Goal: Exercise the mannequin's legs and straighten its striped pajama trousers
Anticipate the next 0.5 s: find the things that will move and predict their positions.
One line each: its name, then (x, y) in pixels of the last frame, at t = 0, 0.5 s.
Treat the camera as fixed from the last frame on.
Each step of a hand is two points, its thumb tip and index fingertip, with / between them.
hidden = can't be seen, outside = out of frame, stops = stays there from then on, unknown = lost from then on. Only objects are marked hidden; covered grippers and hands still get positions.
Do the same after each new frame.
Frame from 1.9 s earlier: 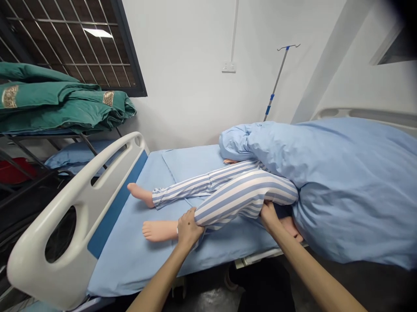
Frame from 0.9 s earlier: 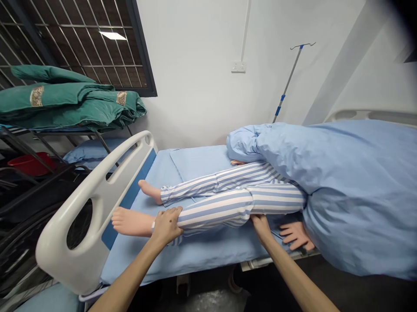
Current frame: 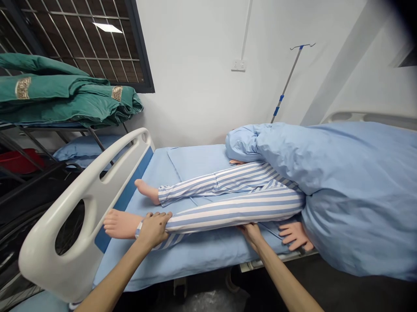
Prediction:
right hand: (240, 222)/(239, 215) (240, 227)/(240, 225)

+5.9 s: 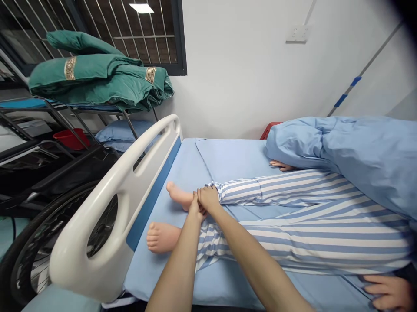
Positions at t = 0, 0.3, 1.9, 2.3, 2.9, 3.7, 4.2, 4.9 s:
mannequin's left leg: (267, 243) (267, 243) (263, 246) (259, 246) (260, 246) (262, 250) (261, 248) (260, 246)
left hand: (197, 193)/(206, 199) (199, 201)/(199, 203) (191, 228)/(198, 236) (192, 234)/(197, 243) (191, 230)/(198, 235) (191, 242)/(194, 244) (189, 229)/(200, 235) (197, 257)/(196, 258)
right hand: (198, 191)/(200, 194) (197, 204)/(197, 194) (190, 230)/(190, 230) (191, 227)/(193, 227) (192, 229)/(191, 230) (190, 231)/(192, 232) (190, 232)/(190, 229) (192, 226)/(194, 226)

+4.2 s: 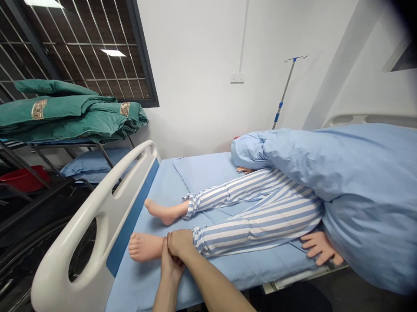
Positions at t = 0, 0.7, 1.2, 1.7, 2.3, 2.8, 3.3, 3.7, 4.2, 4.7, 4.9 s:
left hand: (168, 237)/(179, 241) (177, 257)/(176, 262) (156, 204)/(155, 200) (154, 200)/(152, 201) stops
right hand: (170, 240)/(170, 240) (172, 234)/(174, 236) (170, 220)/(171, 213) (169, 223)/(171, 208) (169, 223)/(171, 209) (168, 223)/(171, 208) (168, 226)/(171, 209) (169, 225)/(171, 209) stops

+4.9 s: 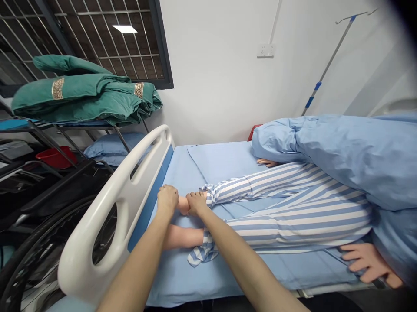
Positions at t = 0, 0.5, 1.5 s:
left hand: (172, 192)/(171, 192) (172, 201)/(167, 191) (163, 217)/(159, 219)
right hand: (188, 213)/(189, 198) (188, 211)/(188, 198) (186, 225)/(192, 229)

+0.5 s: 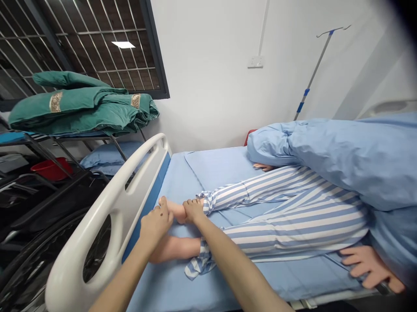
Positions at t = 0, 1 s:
left hand: (166, 211)/(162, 201) (157, 228)/(154, 230)
right hand: (184, 220)/(184, 206) (181, 235)/(187, 239)

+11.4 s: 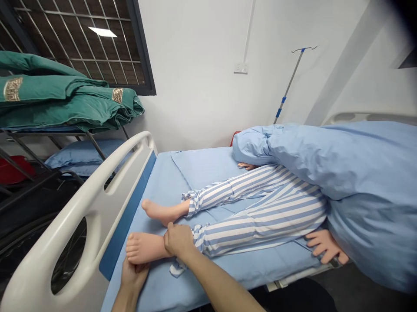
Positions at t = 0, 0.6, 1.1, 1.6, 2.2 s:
striped pajama trousers: (262, 211) (262, 211) (264, 213) (267, 219) (258, 214)
left hand: (134, 246)/(134, 250) (148, 261)/(150, 273) (180, 266)/(178, 269) (165, 258)/(157, 250) (194, 209)/(191, 197)
right hand: (168, 235)/(170, 231) (168, 234)/(171, 230) (163, 245)/(159, 240) (210, 240)/(208, 235) (213, 223)/(214, 221)

